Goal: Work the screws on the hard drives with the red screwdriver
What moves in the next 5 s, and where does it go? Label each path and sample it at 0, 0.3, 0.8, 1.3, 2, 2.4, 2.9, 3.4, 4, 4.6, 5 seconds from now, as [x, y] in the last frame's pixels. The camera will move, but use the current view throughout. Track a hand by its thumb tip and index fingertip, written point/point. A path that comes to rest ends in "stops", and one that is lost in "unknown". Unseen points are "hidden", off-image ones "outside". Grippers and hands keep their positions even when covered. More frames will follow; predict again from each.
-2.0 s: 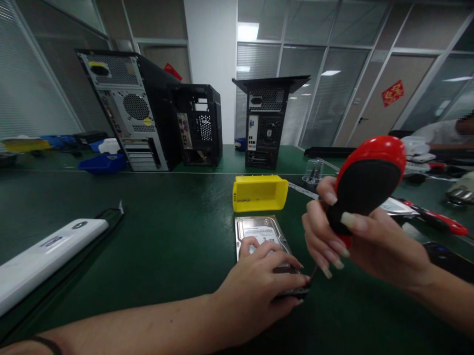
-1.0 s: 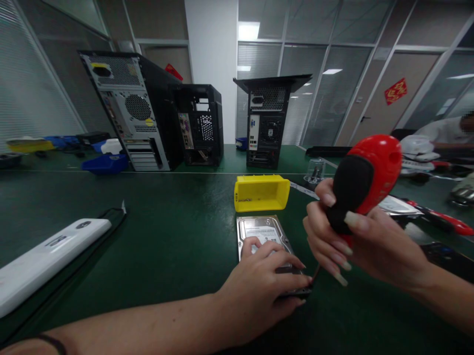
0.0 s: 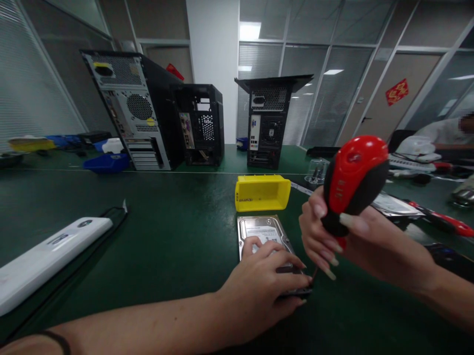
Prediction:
red and black screwdriver: [350, 195] [358, 196] [357, 196] [361, 197] [364, 197] [358, 198] [361, 196] [371, 200] [385, 204] [377, 203] [386, 204]
right hand: [350, 220]/[323, 220] [341, 219]/[337, 214] [353, 213]/[333, 210] [373, 207]/[332, 202] [365, 199]/[330, 192] [375, 185]/[333, 171] [416, 158]/[349, 170] [418, 155]/[364, 170] [473, 149]/[370, 170] [451, 145]/[365, 165] [424, 177]/[383, 196]

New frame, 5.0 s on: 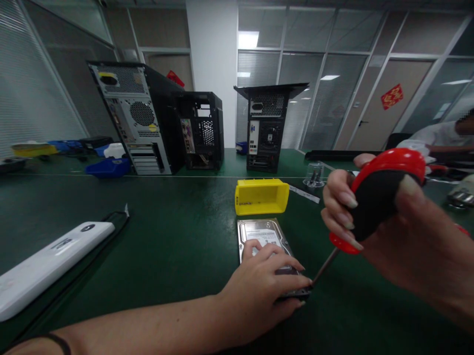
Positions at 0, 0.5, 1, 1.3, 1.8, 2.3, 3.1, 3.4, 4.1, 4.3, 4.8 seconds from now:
red and black screwdriver: [370, 207] [353, 202] [364, 204] [357, 203] [356, 203] [357, 210] [361, 209] [374, 207] [396, 213] [377, 211] [372, 206]
right hand: [401, 183]/[368, 200] [397, 167]/[343, 156] [387, 180]/[361, 197] [395, 180]/[346, 175] [399, 172]/[337, 167] [398, 189]/[337, 174] [395, 177]/[344, 178] [396, 173]/[361, 203] [450, 171]/[385, 216] [433, 157]/[362, 170] [439, 152]/[356, 172]

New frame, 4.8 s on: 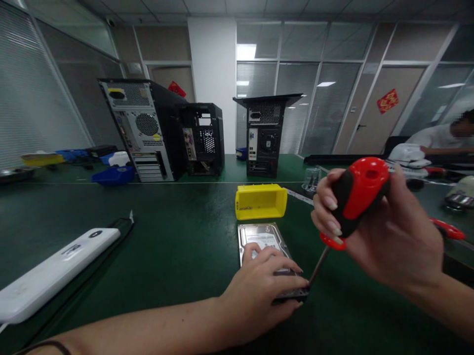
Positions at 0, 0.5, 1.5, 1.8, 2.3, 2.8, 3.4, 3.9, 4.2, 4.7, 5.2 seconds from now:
red and black screwdriver: [351, 208] [353, 210] [346, 207] [344, 206] [346, 206] [348, 210] [346, 208] [355, 211] [360, 214] [353, 210] [352, 208]
left hand: [302, 305]/[310, 290] [302, 305]/[311, 289] [301, 304]/[310, 289] [302, 304]/[310, 289] [301, 304]/[311, 290] [303, 305]/[312, 291] [302, 305]/[311, 289] [301, 305]/[310, 289] [302, 304]/[311, 290] [302, 304]/[312, 289] [268, 251]/[278, 256]
right hand: [399, 162]/[336, 179] [399, 167]/[338, 183] [386, 176]/[329, 175] [351, 189]/[325, 187] [342, 188]/[334, 198] [350, 199]/[326, 180] [389, 166]/[332, 181] [406, 165]/[339, 188] [412, 178]/[343, 194] [385, 183]/[339, 189] [374, 179]/[336, 184]

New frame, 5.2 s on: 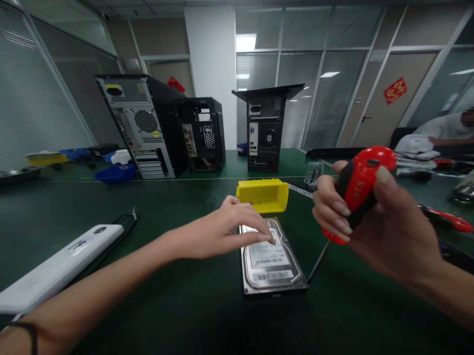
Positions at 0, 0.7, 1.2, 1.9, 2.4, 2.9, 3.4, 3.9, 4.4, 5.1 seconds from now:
red and black screwdriver: [355, 201] [344, 198] [346, 199] [359, 201] [344, 197] [352, 198] [346, 196] [348, 198] [361, 203] [353, 202]
left hand: [268, 246]/[279, 250] [247, 303]/[257, 289] [253, 295]/[254, 291] [255, 296]/[252, 292] [256, 297]/[255, 291] [254, 294]/[254, 292] [249, 317]/[276, 277] [317, 311]/[310, 280] [320, 301]/[310, 289] [323, 301]/[307, 287]
right hand: [378, 170]/[338, 177] [369, 167]/[334, 176] [375, 167]/[328, 170] [358, 180]/[350, 192] [355, 172]/[325, 174] [348, 177]/[345, 204] [368, 169]/[340, 184] [386, 164]/[331, 170] [408, 156]/[342, 186] [397, 154]/[336, 179]

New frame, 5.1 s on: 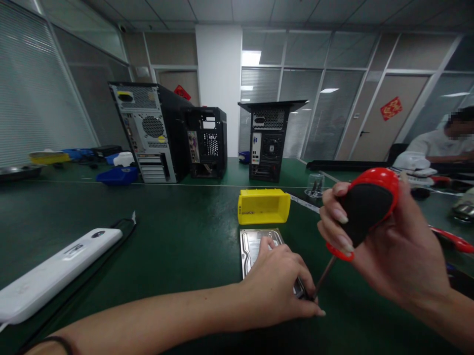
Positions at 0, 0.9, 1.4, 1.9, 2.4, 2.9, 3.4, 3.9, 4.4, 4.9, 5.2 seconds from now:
red and black screwdriver: [360, 219] [357, 215] [351, 213] [340, 212] [337, 215] [351, 214] [352, 214] [334, 214] [379, 176] [348, 238] [337, 259]
right hand: [401, 175]/[343, 195] [362, 190]/[340, 210] [338, 205]/[332, 211] [350, 204]/[317, 187] [331, 217]/[315, 199] [330, 224]/[321, 211] [321, 225]/[319, 219] [318, 216]/[308, 201] [356, 157]/[359, 148] unknown

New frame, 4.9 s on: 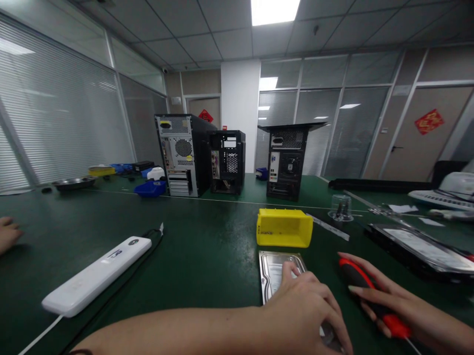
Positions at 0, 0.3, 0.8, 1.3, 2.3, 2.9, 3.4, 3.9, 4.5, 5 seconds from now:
red and black screwdriver: [385, 275] [374, 300] [370, 301] [371, 302] [370, 302] [371, 303] [371, 304] stops
left hand: outside outside outside/[351, 353] outside outside outside outside outside outside outside

